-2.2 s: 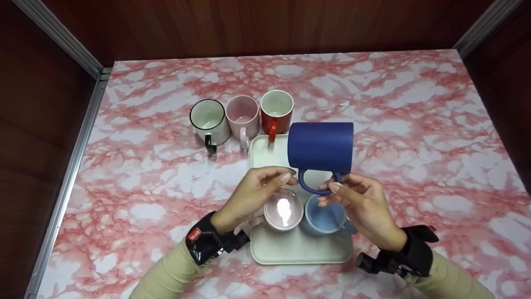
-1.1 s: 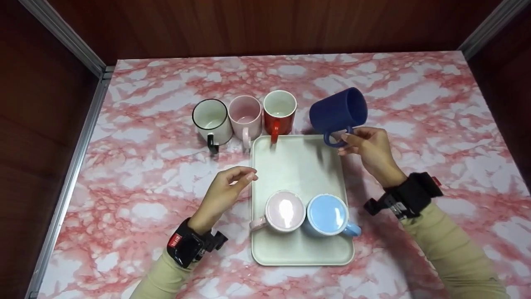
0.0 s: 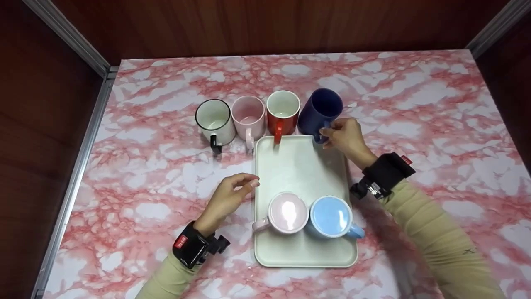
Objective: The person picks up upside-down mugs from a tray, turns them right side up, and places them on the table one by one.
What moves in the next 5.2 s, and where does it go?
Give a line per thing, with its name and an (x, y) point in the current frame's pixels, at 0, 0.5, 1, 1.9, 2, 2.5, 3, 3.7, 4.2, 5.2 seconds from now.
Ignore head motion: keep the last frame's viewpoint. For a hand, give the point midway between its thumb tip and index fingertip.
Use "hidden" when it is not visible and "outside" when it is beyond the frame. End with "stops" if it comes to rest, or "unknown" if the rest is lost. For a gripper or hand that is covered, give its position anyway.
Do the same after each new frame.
light blue mug: (330, 218) (330, 218) (330, 218) (330, 218) (330, 218) (330, 218) (330, 218) (329, 212) (331, 207) (337, 168)
right hand: (326, 130) (323, 129) (326, 133) (352, 159) (352, 168) (361, 217) (358, 236) (358, 218) (360, 216) (353, 194)

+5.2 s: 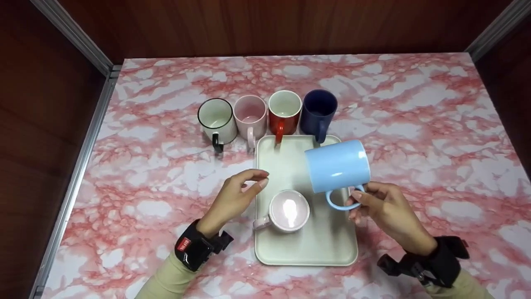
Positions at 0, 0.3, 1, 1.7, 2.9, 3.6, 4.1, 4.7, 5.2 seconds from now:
light blue mug: (338, 166) (329, 161) (336, 147) (349, 127) (356, 120) (360, 118) (357, 117) stops
left hand: (272, 175) (295, 185) (325, 177) (344, 154) (362, 142) (366, 135) (365, 132) stops
right hand: (354, 192) (346, 189) (344, 180) (356, 158) (384, 151) (389, 152) stops

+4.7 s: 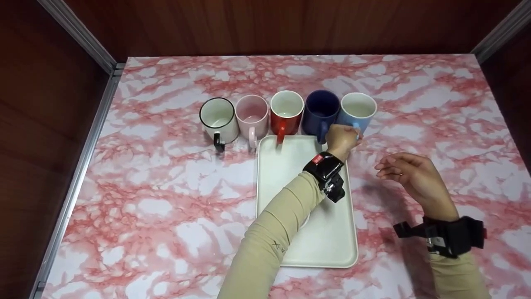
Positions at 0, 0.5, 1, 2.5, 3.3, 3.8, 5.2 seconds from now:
pale pink mug: (305, 221) (305, 221) (305, 221) (305, 221) (305, 221) (290, 219) (299, 209)
left hand: (364, 129) (364, 133) (363, 132) (337, 134) (276, 180) (271, 218) (283, 211)
right hand: (390, 157) (390, 158) (389, 158) (389, 159) (390, 161) (387, 163) (355, 185)

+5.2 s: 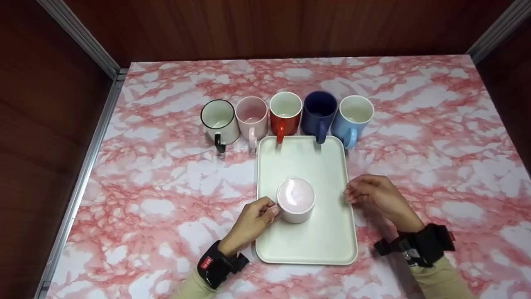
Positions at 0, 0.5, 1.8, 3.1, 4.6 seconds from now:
pale pink mug: (295, 200) (296, 189) (303, 178) (335, 170) (394, 133)
left hand: (283, 208) (283, 200) (297, 199) (302, 197) (294, 195)
right hand: (353, 183) (332, 204) (314, 206) (350, 200) (401, 152)

